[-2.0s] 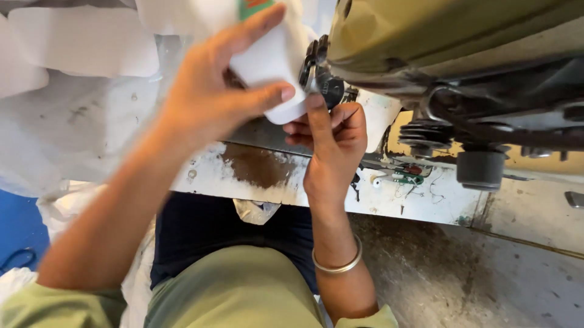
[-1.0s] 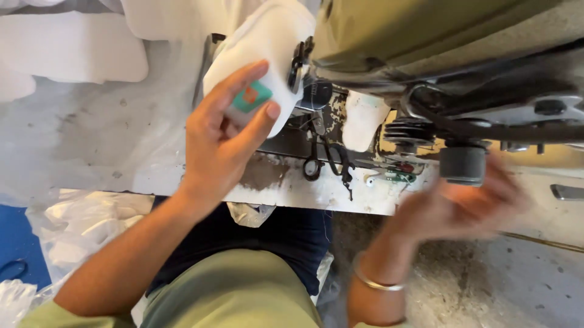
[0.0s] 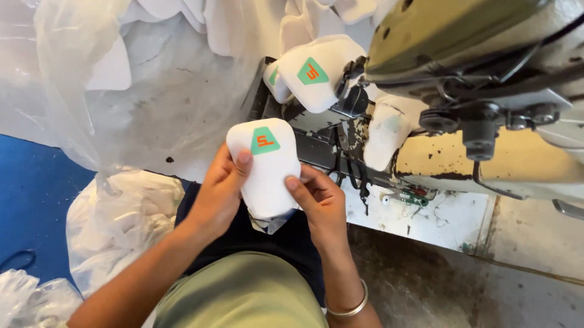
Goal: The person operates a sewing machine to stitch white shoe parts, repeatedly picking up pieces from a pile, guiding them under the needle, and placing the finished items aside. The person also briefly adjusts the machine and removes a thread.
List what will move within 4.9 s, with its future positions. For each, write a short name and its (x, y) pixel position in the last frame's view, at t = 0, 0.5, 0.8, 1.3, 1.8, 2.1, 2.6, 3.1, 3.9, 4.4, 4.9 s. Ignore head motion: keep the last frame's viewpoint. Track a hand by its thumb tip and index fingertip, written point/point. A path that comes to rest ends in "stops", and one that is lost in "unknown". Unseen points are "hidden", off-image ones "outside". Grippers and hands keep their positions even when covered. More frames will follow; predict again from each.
white shoe tongue with green logo: (266, 169) (298, 184) (292, 182) (292, 184) (298, 184) (309, 160) (318, 95) (315, 84) (300, 61) (303, 88) (315, 57)
left hand: (243, 151)/(251, 133) (280, 207)/(294, 169) (278, 206)/(290, 175) (273, 197)/(285, 178) (298, 209)/(311, 189) (317, 191)/(329, 157) (332, 128)/(336, 73) (323, 119)/(336, 67) (313, 87)/(306, 59) (323, 128)/(320, 100) (331, 76)/(331, 52)
right hand: (295, 183)/(293, 163) (324, 193)/(332, 176) (304, 226)/(309, 210) (286, 223)/(287, 216) (308, 213)/(320, 178) (338, 168)/(334, 156) (417, 133)/(445, 132) (501, 176)/(513, 181) (347, 99)/(364, 116) (345, 104)/(362, 118) (536, 170)/(568, 189)

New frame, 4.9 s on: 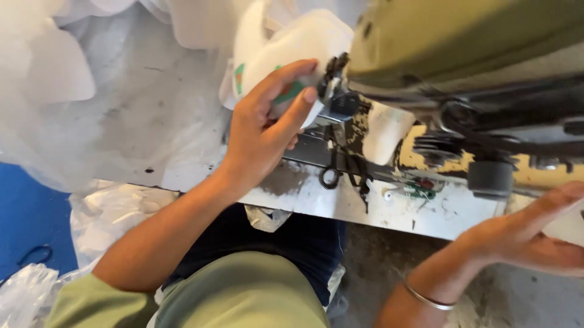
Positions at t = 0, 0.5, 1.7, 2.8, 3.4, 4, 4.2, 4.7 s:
white shoe tongue with green logo: (297, 64) (311, 74) stops
white shoe tongue with green logo: hidden hidden (254, 202) (278, 234) (304, 141) (299, 120) (295, 112) (300, 74)
left hand: (310, 95)/(311, 63) outside (229, 262)/(206, 206) (290, 267)/(295, 233) (336, 190)/(326, 129) (315, 174)/(323, 102) (307, 163)/(323, 90) (302, 121)/(331, 51)
right hand: (557, 190)/outside (564, 208)/(579, 212) (285, 233)/(263, 218) (312, 250)/(323, 231) (345, 139)/(365, 145) (536, 209)/(563, 228) (474, 192)/(469, 195) (324, 125)/(345, 147)

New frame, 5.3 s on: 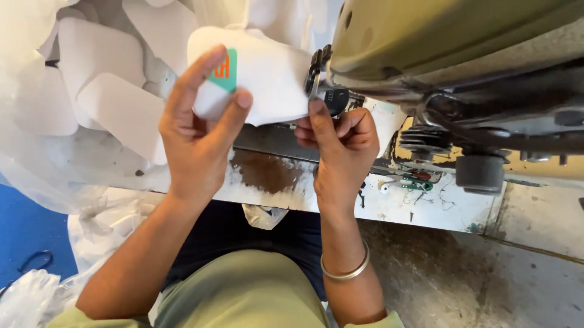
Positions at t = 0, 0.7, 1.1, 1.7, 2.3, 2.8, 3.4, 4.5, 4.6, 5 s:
white shoe tongue with green logo: (251, 76) (262, 91) (278, 74) (199, 85) stops
white shoe tongue with green logo: (123, 114) (123, 114) (123, 114) (203, 218) (269, 189) (281, 106) (283, 91) (259, 101) (268, 103) (271, 73)
left hand: (243, 98)/(220, 59) (289, 137)/(280, 97) (279, 110)/(273, 68) (179, 205)/(184, 207) (288, 236)/(295, 188) (311, 163)/(304, 89) (294, 150)/(304, 76) (270, 140)/(262, 116) (286, 155)/(280, 124) (291, 120)/(285, 79)
right hand: (321, 106)/(340, 129) (383, 147)/(406, 157) (532, 198)/(561, 217) (277, 202)/(261, 195) (307, 200)/(308, 178) (450, 153)/(487, 161) (414, 152)/(422, 150) (325, 114)/(340, 133) (318, 119)/(336, 134) (442, 157)/(475, 163)

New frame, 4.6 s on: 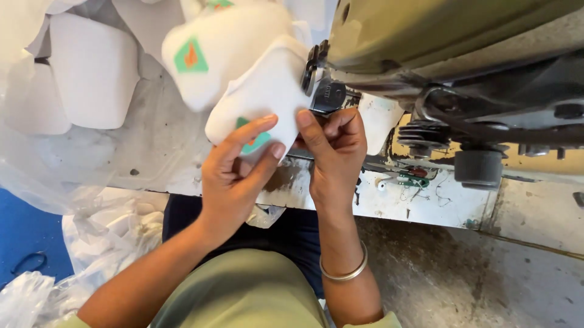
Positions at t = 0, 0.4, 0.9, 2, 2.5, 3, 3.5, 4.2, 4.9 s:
white shoe tongue with green logo: (260, 100) (263, 70) (271, 73) stops
white shoe tongue with green logo: (93, 71) (93, 71) (93, 71) (256, 209) (266, 147) (272, 91) (274, 83) (238, 73) (259, 98)
left hand: (279, 152)/(273, 121) (284, 117)/(277, 76) (166, 105)/(143, 80) (254, 255)/(260, 226) (302, 205)/(292, 151) (286, 148)/(293, 76) (276, 134)/(289, 66) (272, 124)/(251, 71) (281, 150)/(272, 114)
right hand: (311, 116)/(329, 131) (435, 154)/(467, 159) unknown

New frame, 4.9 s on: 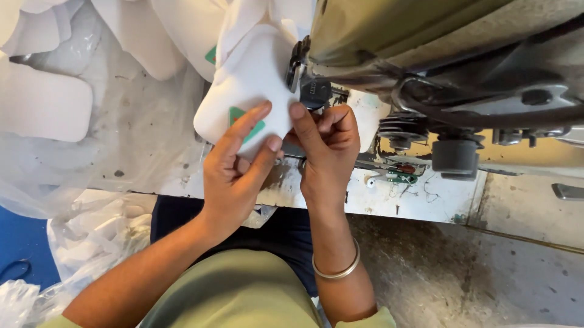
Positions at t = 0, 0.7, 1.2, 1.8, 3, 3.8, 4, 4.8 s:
white shoe tongue with green logo: (251, 96) (278, 71) (196, 51) stops
white shoe tongue with green logo: (47, 104) (47, 104) (53, 119) (239, 200) (260, 88) (222, 64) (230, 64) (255, 83)
left hand: (274, 147)/(264, 111) (235, 83)/(243, 62) (80, 159)/(55, 119) (232, 218)/(231, 187) (270, 152)/(284, 66) (275, 124)/(259, 58) (234, 95)/(213, 53) (274, 130)/(262, 84)
right hand: (301, 113)/(323, 129) (493, 185)/(529, 201) (346, 175)/(353, 181) (272, 205)/(269, 185) (524, 176)/(548, 193) (295, 111)/(316, 129) (296, 106)/(318, 127) (392, 144)/(402, 147)

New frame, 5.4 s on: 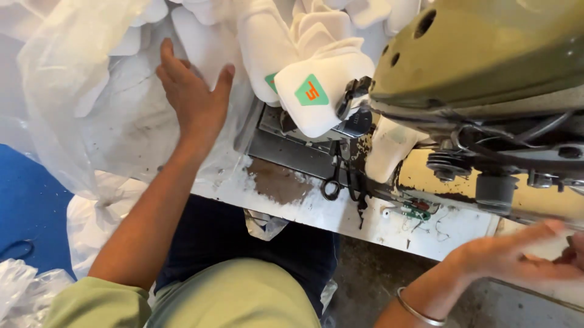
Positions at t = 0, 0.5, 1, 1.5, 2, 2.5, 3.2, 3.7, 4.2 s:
white shoe tongue with green logo: (208, 47) (248, 182) (285, 195) (322, 122) (326, 102) (332, 86) (298, 81) (311, 112) (328, 77)
left hand: (228, 69)/(181, 40) (207, 168)/(211, 163) (292, 225)/(308, 199) (343, 169)/(349, 101) (336, 159)/(349, 92) (325, 135)/(355, 71) (310, 118)/(301, 76) (322, 161)/(318, 127) (333, 109)/(335, 76)
right hand: (549, 226)/(576, 237) (313, 194)/(286, 184) (319, 210)/(313, 192) (377, 144)/(399, 137) (529, 205)/(555, 220) (348, 128)/(360, 144) (342, 125)/(360, 146) (351, 131)/(368, 147) (546, 211)/outside

